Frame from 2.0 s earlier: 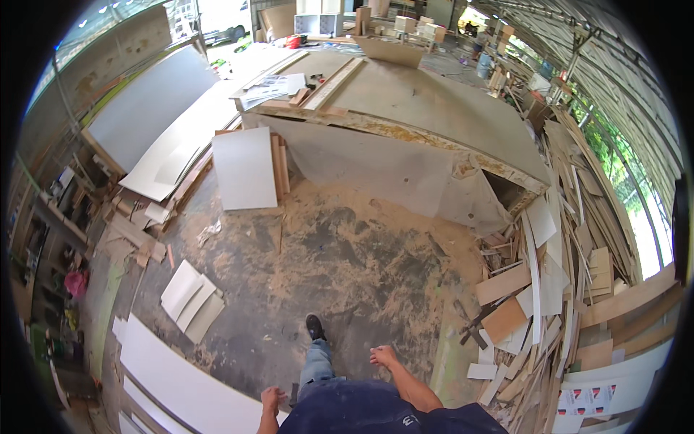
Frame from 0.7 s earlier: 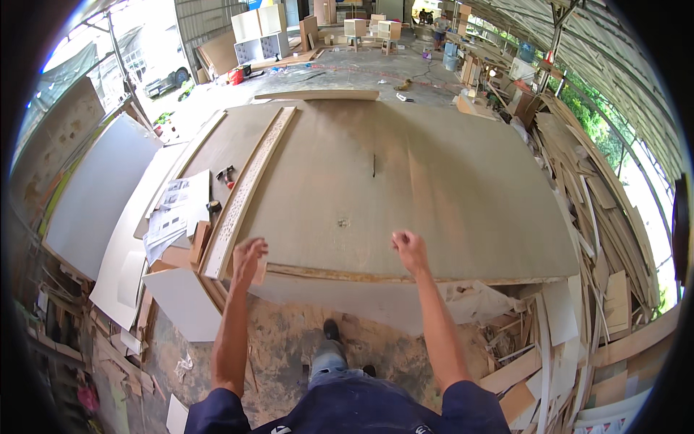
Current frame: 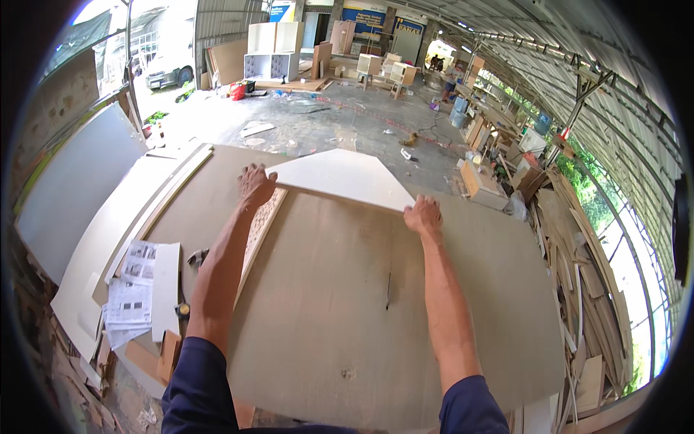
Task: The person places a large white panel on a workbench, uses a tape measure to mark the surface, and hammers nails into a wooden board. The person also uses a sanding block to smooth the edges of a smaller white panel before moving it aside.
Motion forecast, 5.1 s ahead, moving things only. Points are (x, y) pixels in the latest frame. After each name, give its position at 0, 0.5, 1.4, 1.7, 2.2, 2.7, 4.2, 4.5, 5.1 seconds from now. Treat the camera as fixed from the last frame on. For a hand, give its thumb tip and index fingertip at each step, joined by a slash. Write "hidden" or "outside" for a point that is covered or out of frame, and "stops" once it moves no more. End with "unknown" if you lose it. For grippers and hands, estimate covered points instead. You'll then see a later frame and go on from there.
large white panel: (340, 176) (345, 182) (362, 238) (397, 284) (459, 352) (481, 408) (495, 389) (505, 416) (471, 285)
left hand: (274, 176)/(264, 171) (262, 193)/(257, 199) (259, 303)/(245, 307) (294, 380)/(276, 377) outside outside outside outside outside
right hand: (408, 205)/(418, 201) (405, 219)/(406, 221) (435, 318)/(444, 312) (465, 360)/(472, 349) (510, 412)/(512, 404) outside outside outside outside

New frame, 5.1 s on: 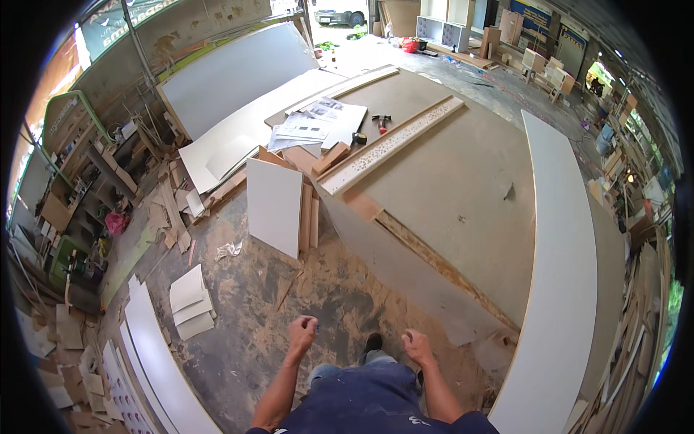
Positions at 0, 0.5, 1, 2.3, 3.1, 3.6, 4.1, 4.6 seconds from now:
claw hammer with red and black handle: (382, 123) (382, 123) (382, 123) (382, 123) (387, 124) (383, 142) (375, 251) (344, 160)
black and yellow tape measure: (359, 139) (359, 139) (359, 139) hidden (323, 123) (319, 115) stops
small white panel: (345, 127) (345, 127) (352, 129) (318, 117) stops
stack of printed paper drawings: (304, 127) (304, 127) (304, 127) (328, 141) (324, 134) stops
small brown wooden block: (331, 158) (331, 158) (332, 171) (305, 133) stops
left hand: (317, 321)/(317, 322) (324, 182)/(314, 178) (343, 159)/(332, 155) (296, 127)/(293, 124) (325, 135)/(328, 124) (321, 134)/(317, 120) (341, 198)/(348, 184) (335, 175)/(343, 179)
right hand: (405, 337)/(407, 334) (359, 218)/(365, 210) (338, 169)/(363, 160) (354, 145)/(367, 142) (383, 142)/(393, 136) (380, 160)/(388, 163) (383, 255)/(381, 259) (341, 178)/(345, 180)

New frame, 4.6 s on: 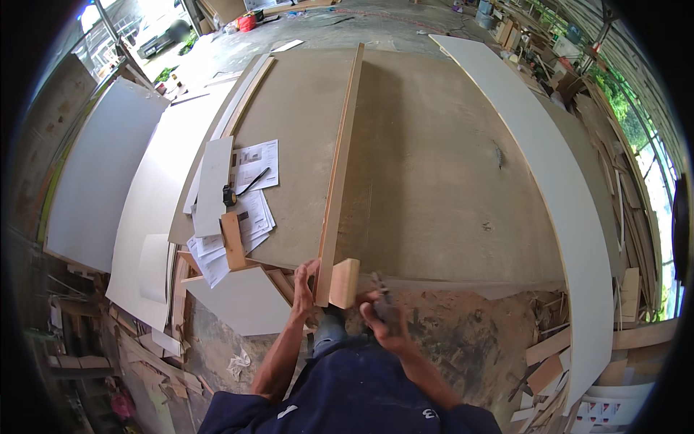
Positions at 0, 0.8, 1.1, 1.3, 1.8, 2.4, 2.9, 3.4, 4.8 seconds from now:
long wooden saw fence with crosspiece: (339, 168) (341, 176) (341, 173) (341, 174) (336, 178) (331, 175) (327, 173) (329, 172) (305, 191)
claw hammer with red and black handle: (383, 304) (373, 258) (355, 229) (367, 256) (342, 242) (353, 246) (331, 246) (342, 212) (333, 199)
left hand: (318, 267)/(323, 256) (332, 255)/(328, 237) (332, 256)/(331, 237) (330, 259)/(329, 237) (323, 260)/(328, 236) (316, 257)/(321, 237) (309, 255)/(310, 235) (303, 266)/(290, 238) (277, 314)/(267, 284)
right hand: (370, 305)/(372, 299) (381, 247)/(373, 254) (363, 225)/(358, 231) (369, 244)/(364, 248) (349, 235)/(343, 241) (356, 238)/(348, 244) (336, 239)/(329, 245) (343, 211)/(335, 219) (327, 195)/(322, 203)

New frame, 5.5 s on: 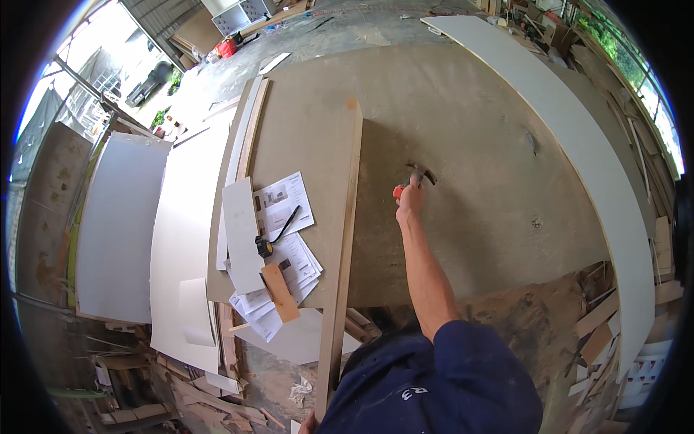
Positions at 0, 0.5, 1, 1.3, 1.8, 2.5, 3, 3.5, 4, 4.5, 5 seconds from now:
long wooden saw fence with crosspiece: (342, 255) (340, 260) (324, 237) (339, 195) (363, 186) (352, 185) (340, 186) (331, 187) stops
claw hammer with red and black handle: (414, 180) (401, 174) (371, 217) (413, 249) (460, 264) (457, 263) (456, 265) (454, 267) (452, 264) stops
black and yellow tape measure: (264, 247) (264, 247) (264, 247) (264, 247) (264, 247) (264, 247) (264, 247) (260, 247) (246, 245) (460, 267) (537, 219)
left hand: (328, 417)/(310, 396) (325, 412)/(310, 393) (315, 389)/(302, 366) (348, 315)/(335, 287) (385, 299)/(377, 268) (377, 297)/(342, 275) (364, 298)/(333, 280) (270, 250)/(250, 243) (253, 240)/(241, 240) (465, 271)/(454, 259) (474, 229)/(470, 225)
right hand: (411, 175)/(404, 182) (392, 166)/(386, 173) (372, 214)/(373, 224) (412, 249)/(413, 258) (461, 270)/(461, 275) (457, 271)/(459, 274) (451, 277)/(462, 267) (447, 280)/(462, 267) (445, 277)/(463, 262) (451, 284)/(455, 248) (527, 226)/(526, 213)

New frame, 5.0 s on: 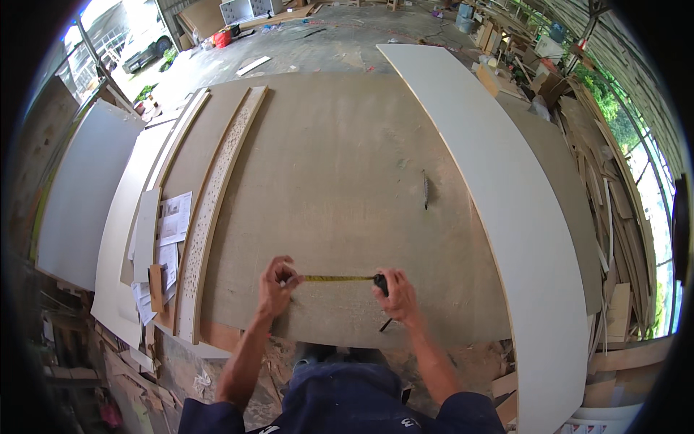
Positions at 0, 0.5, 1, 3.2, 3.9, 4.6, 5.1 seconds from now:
long wooden saw fence with crosspiece: (210, 206) (210, 206) (215, 182) stops
black and yellow tape measure: (381, 283) (462, 223) (458, 204) (465, 206) stops
left hand: (300, 278)/(295, 272) (234, 206)/(236, 206) (216, 191)/(217, 190) (199, 278)/(190, 290) stops
right hand: (374, 287)/(382, 273) (459, 232)/(461, 223) (457, 214)/(456, 206) stops

